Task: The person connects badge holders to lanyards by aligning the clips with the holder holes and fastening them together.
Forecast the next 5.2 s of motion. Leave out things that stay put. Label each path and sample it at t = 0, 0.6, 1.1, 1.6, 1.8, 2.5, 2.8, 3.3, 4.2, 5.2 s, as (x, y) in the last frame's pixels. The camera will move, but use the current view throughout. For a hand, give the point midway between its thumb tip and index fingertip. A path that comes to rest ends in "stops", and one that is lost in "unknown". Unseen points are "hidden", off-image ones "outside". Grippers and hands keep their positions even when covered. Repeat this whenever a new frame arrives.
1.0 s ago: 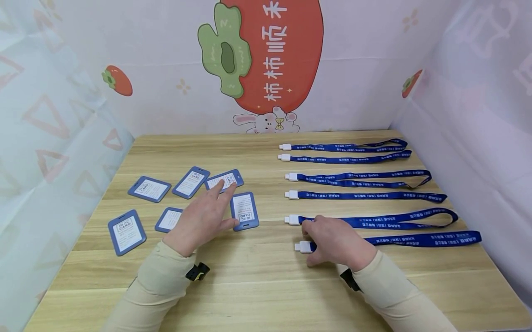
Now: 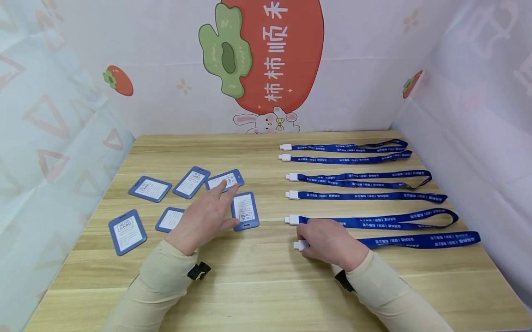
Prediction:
blue badge holder: (244, 210) (244, 210) (244, 210) (245, 211) (245, 211) (245, 215) (244, 215) (243, 218) (239, 224) (236, 226)
left hand: (234, 205) (236, 199) (239, 205) (242, 211) (241, 213) (240, 217) (239, 217) (237, 218) (235, 230) (234, 230)

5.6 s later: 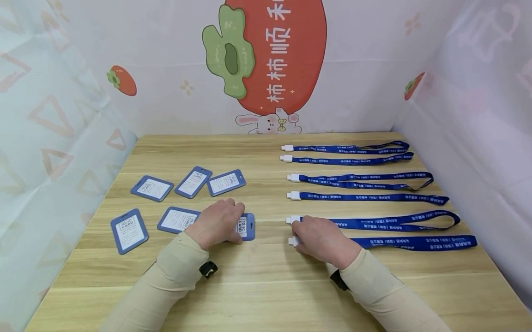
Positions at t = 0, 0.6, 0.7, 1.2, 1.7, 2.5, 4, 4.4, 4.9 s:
blue badge holder: (237, 226) (238, 225) (238, 225) (239, 226) (240, 227) (243, 227) (246, 231) stops
left hand: (237, 229) (239, 229) (239, 229) (240, 229) (242, 230) (246, 228) (249, 234) stops
right hand: (292, 243) (293, 243) (293, 242) (292, 242) (292, 243) (290, 240) (287, 235) (283, 234) (280, 234)

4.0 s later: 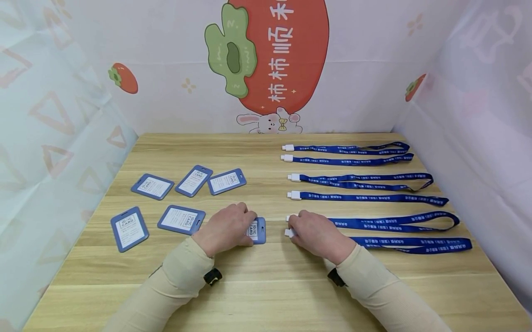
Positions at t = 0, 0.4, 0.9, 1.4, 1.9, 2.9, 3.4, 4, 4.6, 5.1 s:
blue lanyard with white clip: (382, 243) (381, 242) (378, 242) (377, 242) (374, 241) (371, 241) stops
right hand: (287, 235) (284, 234) (281, 234) (279, 234) (275, 234) (273, 234) stops

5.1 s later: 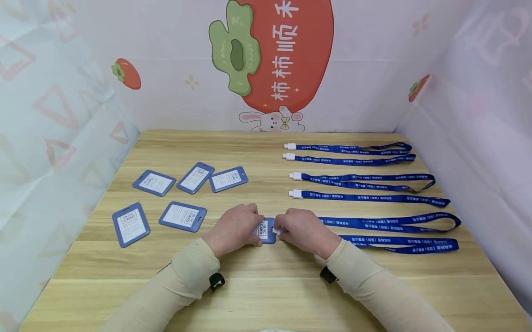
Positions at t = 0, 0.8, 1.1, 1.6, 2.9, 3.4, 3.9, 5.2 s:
right hand: (272, 234) (271, 230) (270, 230) (270, 230) (287, 234) (301, 234) (317, 235) (333, 233)

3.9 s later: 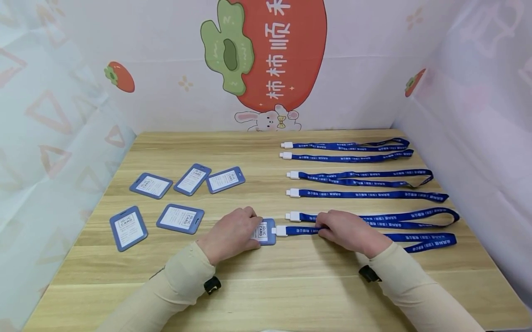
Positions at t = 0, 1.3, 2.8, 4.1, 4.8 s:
right hand: (315, 234) (331, 232) (302, 216) (290, 220) (284, 216)

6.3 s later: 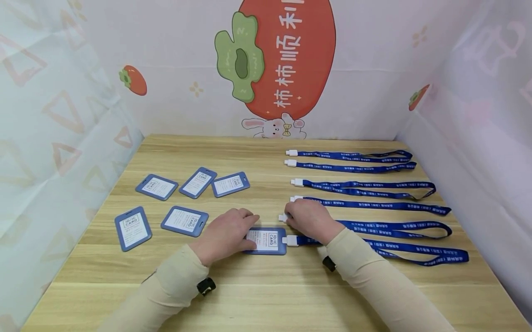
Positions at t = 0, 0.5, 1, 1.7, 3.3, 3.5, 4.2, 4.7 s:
blue badge holder: (185, 220) (185, 220) (185, 220) (185, 222) (197, 221) (198, 221) (204, 220) (209, 219)
left hand: (253, 233) (233, 223) (210, 223) (193, 224) (201, 219) (202, 219) (206, 216) (210, 215)

